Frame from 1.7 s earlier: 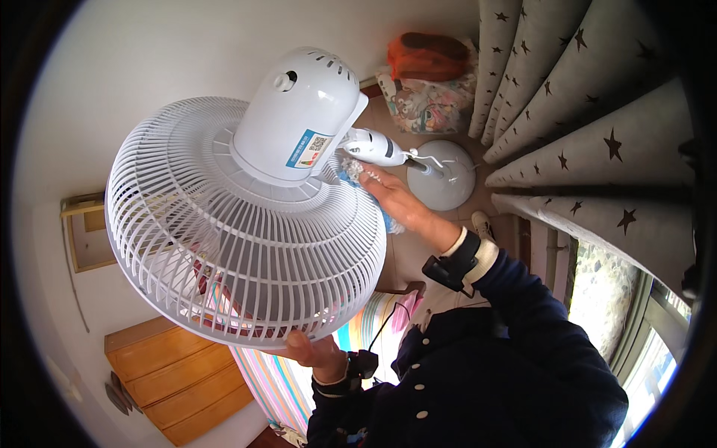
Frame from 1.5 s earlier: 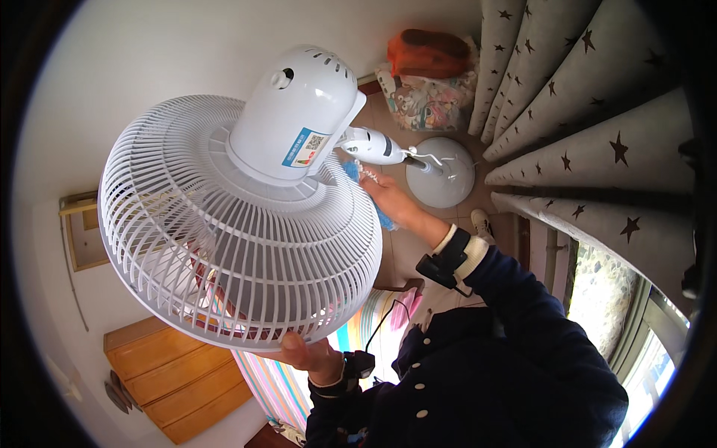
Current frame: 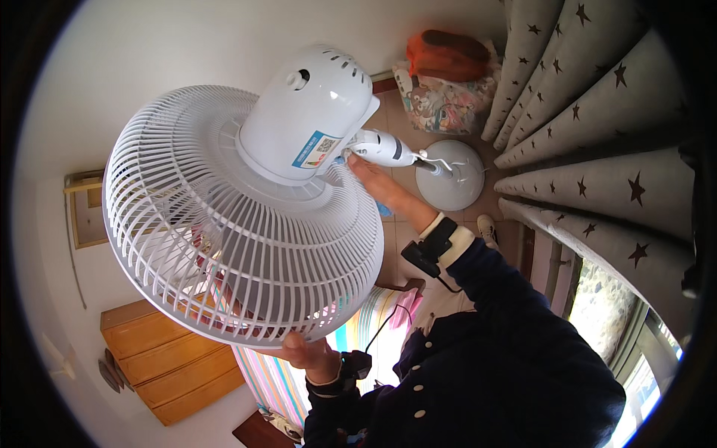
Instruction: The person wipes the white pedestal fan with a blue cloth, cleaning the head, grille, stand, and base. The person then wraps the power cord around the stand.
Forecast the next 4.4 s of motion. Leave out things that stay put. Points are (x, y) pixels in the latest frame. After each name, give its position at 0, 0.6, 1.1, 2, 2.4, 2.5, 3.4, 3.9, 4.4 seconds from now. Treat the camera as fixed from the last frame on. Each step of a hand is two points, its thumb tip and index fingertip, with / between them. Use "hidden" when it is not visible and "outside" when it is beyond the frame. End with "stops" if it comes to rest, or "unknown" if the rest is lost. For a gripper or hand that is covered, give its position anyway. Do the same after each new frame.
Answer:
blue and white cleaning cloth: (379, 204) (383, 206) (356, 161) (390, 219) (356, 162) (373, 183) (392, 244) (392, 272) (400, 313)
left hand: (285, 337)/(232, 306) (285, 335)/(236, 300) (290, 332)/(234, 296) (287, 326)/(216, 298) (291, 322)/(203, 303) (290, 319)/(203, 302) (298, 322)/(204, 292) (297, 325)/(207, 283) (297, 318)/(205, 283)
right hand: (351, 154)/(339, 155) (355, 155)/(344, 161) (362, 170)/(351, 180) (372, 184)/(348, 196) (355, 191)/(347, 196) (365, 189)/(350, 199) (387, 205)/(361, 211) (399, 234)/(373, 239) (417, 276)/(371, 284)

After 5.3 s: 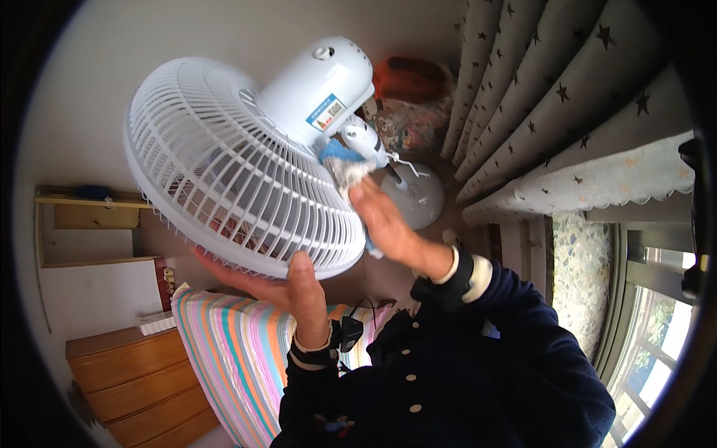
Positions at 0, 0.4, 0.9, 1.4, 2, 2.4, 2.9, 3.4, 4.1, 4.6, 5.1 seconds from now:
blue and white cleaning cloth: (347, 170) (340, 178) (319, 174) (308, 182) (319, 234) (293, 205) (353, 191) (391, 157) (272, 113) (283, 103) (306, 115)
left hand: (301, 258)/(199, 241) (305, 258)/(204, 247) (296, 268)/(212, 248) (290, 269)/(212, 251) (281, 282)/(210, 265) (264, 286)/(210, 260) (272, 289)/(225, 260) (269, 294)/(220, 273) (300, 263)/(209, 267) (306, 260)/(209, 266) (311, 256)/(217, 259)
right hand: (358, 201)/(337, 185) (344, 219)/(318, 199) (315, 208)/(290, 181) (294, 217)/(265, 184) (312, 255)/(271, 217) (289, 248)/(253, 196) (344, 201)/(328, 188) (395, 145)/(377, 144) (269, 117)/(278, 109) (297, 128)/(298, 119) (321, 136)/(313, 123)

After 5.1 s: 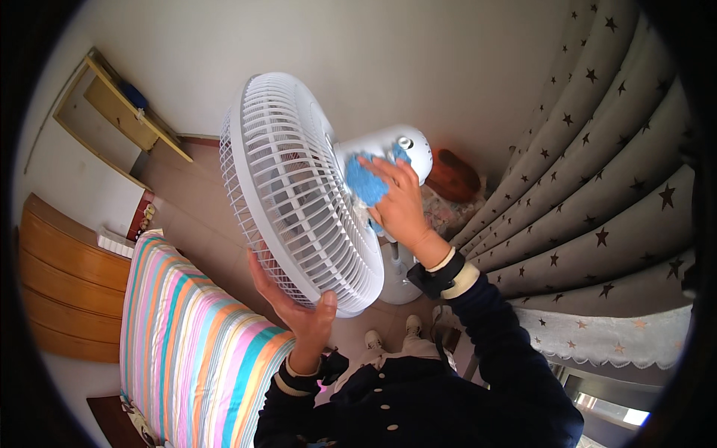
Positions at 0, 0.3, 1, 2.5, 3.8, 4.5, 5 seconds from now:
blue and white cleaning cloth: (366, 179) (407, 203) (466, 158) (427, 136) (411, 196) (418, 194) (420, 192)
left hand: (331, 292)/(247, 251) (322, 294)/(241, 252) (320, 297)/(243, 252) (315, 300)/(240, 257) (313, 297)/(238, 251) (310, 286)/(236, 241) (308, 283)/(233, 233)
right hand: (369, 202)/(368, 189) (419, 197)/(407, 181) (507, 142)/(469, 115) (420, 151)/(406, 149) (427, 160)/(406, 151) (410, 192)/(404, 172) (407, 189)/(399, 174)

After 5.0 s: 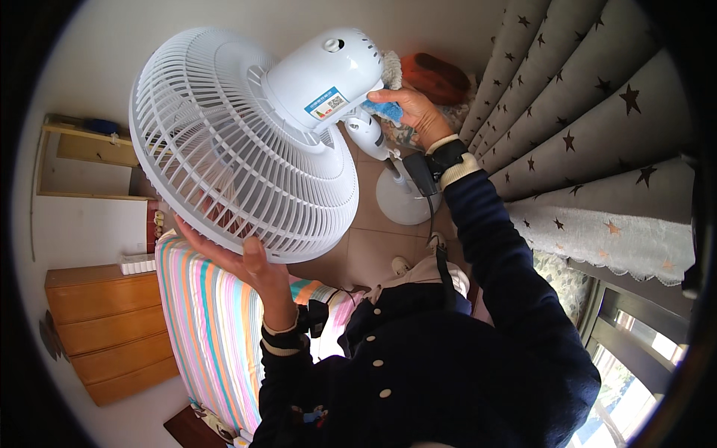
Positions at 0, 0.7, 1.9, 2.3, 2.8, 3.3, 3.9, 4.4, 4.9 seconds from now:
blue and white cleaning cloth: (387, 95) (385, 95) (372, 125) (369, 119) (375, 135) (374, 131) (374, 131) (382, 130) (395, 156)
left hand: (249, 236)/(179, 209) (245, 234)/(181, 209) (255, 245)/(185, 221) (256, 240)/(182, 217) (256, 247)/(183, 222) (258, 246)/(186, 224) (257, 243)/(185, 221) (247, 252)/(186, 225) (252, 258)/(193, 233)
right hand: (369, 96)/(358, 83) (366, 98)/(359, 82) (347, 140)/(352, 128) (353, 137)/(348, 122) (377, 157)/(366, 141) (357, 138)/(363, 156) (345, 149)/(353, 125) (374, 134)/(369, 142) (387, 171)/(387, 167)

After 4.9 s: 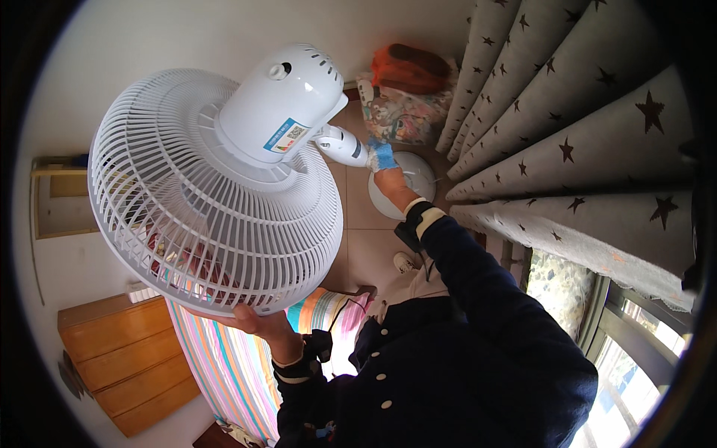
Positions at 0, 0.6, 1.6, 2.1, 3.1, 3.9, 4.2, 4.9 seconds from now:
blue and white cleaning cloth: (381, 157) (376, 150) (410, 166) (378, 150) (352, 143) (372, 160) (372, 162) (404, 180)
left hand: (239, 308)/(183, 282) (241, 301)/(185, 286) (241, 306)/(186, 284) (243, 307)/(185, 280) (251, 299)/(184, 276) (244, 305)/(178, 277) stops
right hand: (375, 174)/(374, 170) (369, 169)/(366, 160) (407, 171)/(408, 172) (342, 108)/(335, 118) (348, 167)/(341, 145) (351, 164)/(342, 160) (357, 176)/(351, 173) (399, 176)/(401, 180)

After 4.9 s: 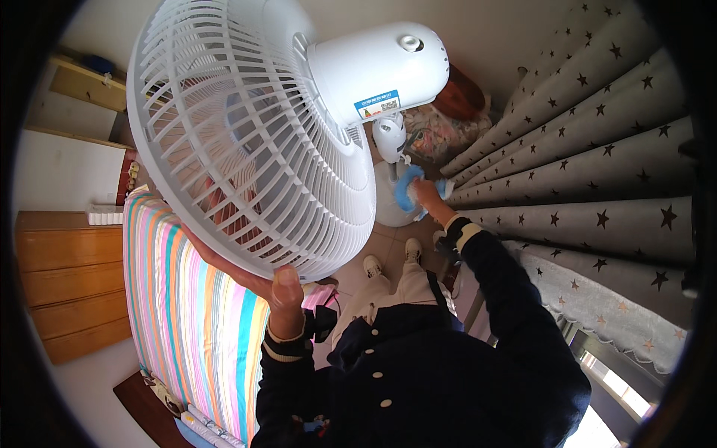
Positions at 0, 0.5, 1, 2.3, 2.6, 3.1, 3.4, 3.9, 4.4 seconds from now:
blue and white cleaning cloth: (411, 188) (387, 172) (393, 171) (390, 169) (386, 178) (432, 197) (438, 190) (372, 198) (198, 246)
left hand: (284, 266)/(180, 213) (267, 280)/(205, 241) (245, 308)/(226, 271) (256, 273)/(222, 283) (243, 290)/(209, 246) (284, 268)/(185, 204) (294, 266)/(198, 197) (306, 334)/(165, 258) (181, 246)/(178, 195)
right hand: (408, 184)/(407, 187) (399, 160)/(389, 152) (394, 162)/(391, 157) (396, 164)/(392, 160) (406, 177)/(393, 165) (479, 181)/(430, 175) (483, 172)/(446, 149) (487, 170)/(353, 134) (314, 391)/(273, 358)

